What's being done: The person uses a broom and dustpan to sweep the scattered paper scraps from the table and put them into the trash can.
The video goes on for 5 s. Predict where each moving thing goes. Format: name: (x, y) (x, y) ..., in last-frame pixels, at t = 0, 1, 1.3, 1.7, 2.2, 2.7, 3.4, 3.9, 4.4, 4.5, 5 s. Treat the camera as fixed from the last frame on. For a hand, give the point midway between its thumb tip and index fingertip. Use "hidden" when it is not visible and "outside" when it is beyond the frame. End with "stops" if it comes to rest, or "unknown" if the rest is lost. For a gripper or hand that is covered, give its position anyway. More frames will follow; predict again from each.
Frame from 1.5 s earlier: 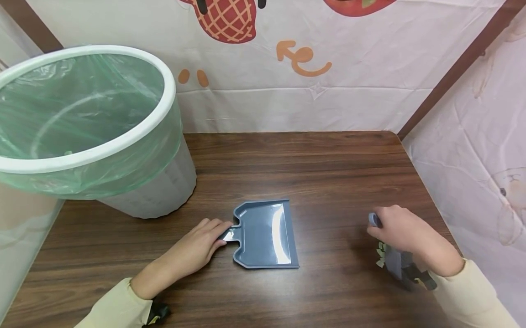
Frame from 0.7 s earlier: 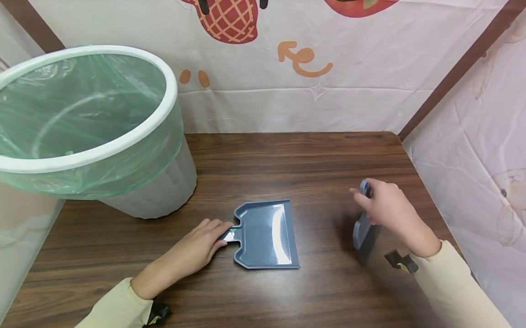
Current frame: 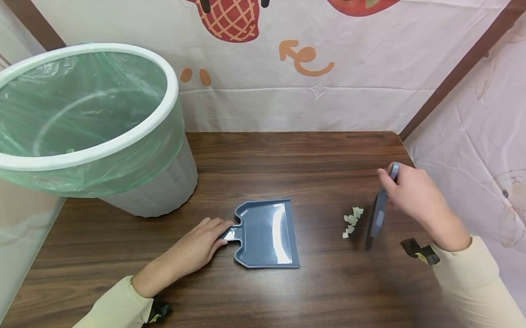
blue-gray hand brush with black bristles: (377, 217) (349, 206) (364, 213) (393, 213) (368, 228) (343, 233) (308, 234) (294, 235) (290, 230) (292, 227) (318, 200)
pile of pale green paper scraps: (352, 220) (351, 222) (352, 228) (352, 228) (350, 228) hidden hidden (284, 235) (268, 237) stops
right hand: (372, 179) (356, 212) (365, 211) (383, 198) (347, 210) (323, 216) (289, 217) (278, 215) (283, 210) (286, 206) (306, 185)

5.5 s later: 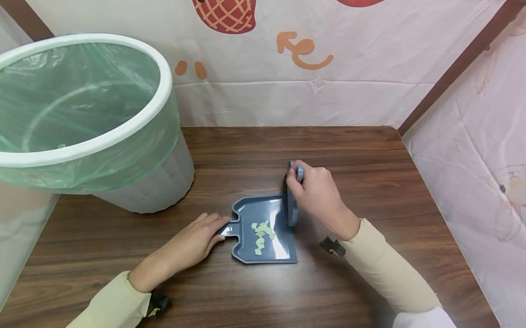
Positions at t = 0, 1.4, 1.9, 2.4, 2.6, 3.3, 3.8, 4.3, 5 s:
blue-gray hand brush with black bristles: (292, 197) (287, 194) (290, 181) (290, 174) (290, 172) (290, 176) (311, 201) (303, 215) (334, 207)
right hand: (285, 177) (284, 175) (289, 169) (287, 167) (287, 167) (295, 166) (300, 177) (290, 190) (330, 181)

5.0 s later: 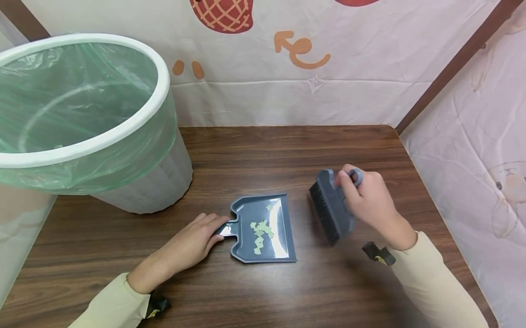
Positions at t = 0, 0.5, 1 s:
blue-gray hand brush with black bristles: (333, 205) (363, 207) (364, 209)
right hand: (328, 180) (364, 181) (367, 185)

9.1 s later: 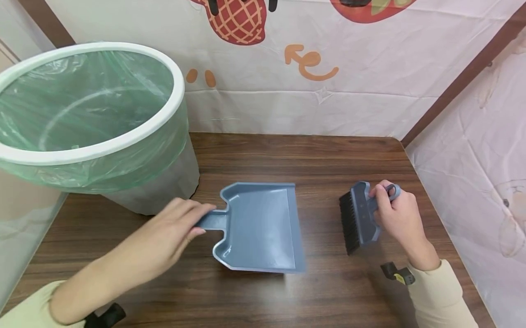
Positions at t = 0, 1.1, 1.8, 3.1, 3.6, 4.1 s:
blue-gray plastic dustpan: (260, 227) (274, 231) (278, 219) stops
blue-gray hand brush with black bristles: (362, 214) (359, 212) (359, 211) (295, 211) (290, 213) (289, 215)
left hand: (201, 215) (228, 225) (233, 213) (237, 210) stops
right hand: (364, 191) (360, 188) (360, 189) (293, 231) (289, 233) (289, 238)

